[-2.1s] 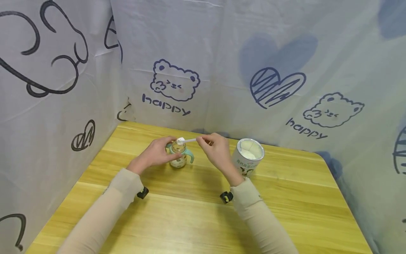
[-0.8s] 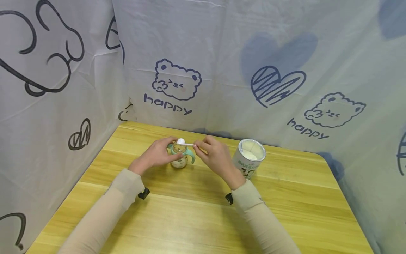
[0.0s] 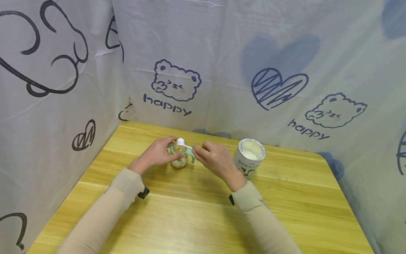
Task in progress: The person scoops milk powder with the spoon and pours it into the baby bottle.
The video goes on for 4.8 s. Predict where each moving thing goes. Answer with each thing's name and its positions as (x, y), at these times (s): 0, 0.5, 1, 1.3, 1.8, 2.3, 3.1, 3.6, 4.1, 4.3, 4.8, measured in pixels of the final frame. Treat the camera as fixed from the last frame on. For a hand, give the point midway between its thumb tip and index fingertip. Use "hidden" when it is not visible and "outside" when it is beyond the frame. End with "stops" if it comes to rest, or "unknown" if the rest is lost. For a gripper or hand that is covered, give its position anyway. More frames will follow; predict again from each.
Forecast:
white plastic measuring spoon: (186, 145) (185, 148) (185, 149) (187, 147) (189, 144) (190, 142) (186, 148) (186, 148) (193, 142) (202, 137) (222, 135)
left hand: (182, 146) (181, 147) (181, 148) (181, 147) (181, 147) (181, 148) (181, 148) (181, 148) (181, 147) (184, 143) (198, 139)
right hand: (193, 151) (193, 153) (193, 154) (195, 152) (198, 147) (200, 142) (194, 151) (194, 151) (202, 143) (211, 138) (231, 137)

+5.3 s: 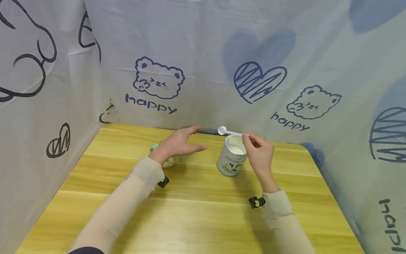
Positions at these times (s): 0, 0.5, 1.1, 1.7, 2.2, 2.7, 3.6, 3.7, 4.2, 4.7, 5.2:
white plastic measuring spoon: (231, 133) (242, 137) (247, 144) (243, 147) (238, 148) (237, 150) (239, 149) (239, 148) (240, 146) (242, 145) (246, 143)
left hand: (203, 136) (217, 137) (227, 141) (229, 141) stops
right hand: (240, 135) (251, 140) (255, 144) (248, 148) (241, 146) (237, 149) (241, 149) (242, 148) (247, 143) (251, 143) (255, 142)

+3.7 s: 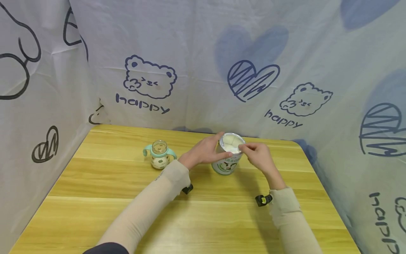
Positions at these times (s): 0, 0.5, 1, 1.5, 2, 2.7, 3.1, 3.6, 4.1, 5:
white plastic measuring spoon: (233, 147) (235, 145) (236, 144) (240, 142) (239, 136) (219, 132) (209, 132) (193, 133) (178, 137) (170, 140)
left hand: (225, 141) (226, 141) (225, 142) (225, 141) (218, 138) (195, 134) (181, 134) (166, 140) (158, 147) (157, 149)
right hand: (236, 147) (241, 142) (245, 142) (249, 141) (248, 136) (228, 131) (219, 132) (204, 131) (188, 134) (179, 137)

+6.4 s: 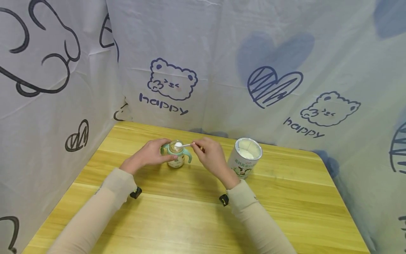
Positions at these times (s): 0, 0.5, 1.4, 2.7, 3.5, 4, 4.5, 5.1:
white plastic measuring spoon: (185, 145) (183, 146) (183, 146) (199, 138) (235, 138) (251, 142) (256, 148) (253, 150)
left hand: (175, 148) (176, 148) (176, 147) (182, 140) (211, 138) (227, 142) (235, 145) (241, 146)
right hand: (190, 144) (191, 148) (191, 149) (209, 138) (245, 140) (260, 144) (265, 150) (261, 152)

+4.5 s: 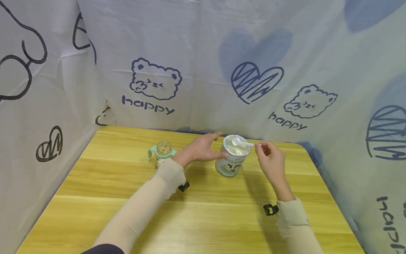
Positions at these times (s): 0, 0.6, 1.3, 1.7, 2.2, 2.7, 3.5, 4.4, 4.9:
white plastic measuring spoon: (244, 143) (241, 146) (237, 145) (235, 146) (233, 147) (233, 149) (234, 147) (239, 144) (240, 143)
right hand: (252, 145) (249, 147) (242, 146) (237, 146) (234, 148) (233, 149) (236, 149) (246, 142) (247, 142)

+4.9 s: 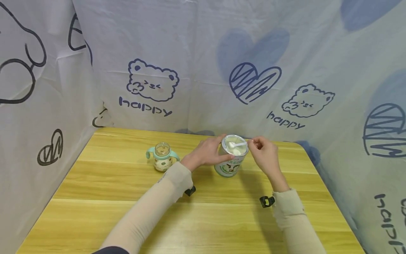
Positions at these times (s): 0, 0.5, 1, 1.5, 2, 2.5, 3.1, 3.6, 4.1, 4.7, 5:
white plastic measuring spoon: (239, 144) (238, 145) (240, 144) (244, 140) (242, 137) (233, 136) (224, 135) (214, 133) (205, 135) (196, 137) (192, 138)
left hand: (228, 144) (227, 144) (227, 144) (227, 144) (223, 141) (214, 139) (204, 138) (196, 138) (186, 141) (175, 143) (170, 145)
right hand: (246, 142) (244, 143) (248, 141) (254, 140) (252, 137) (243, 135) (234, 133) (224, 131) (215, 133) (206, 134) (202, 135)

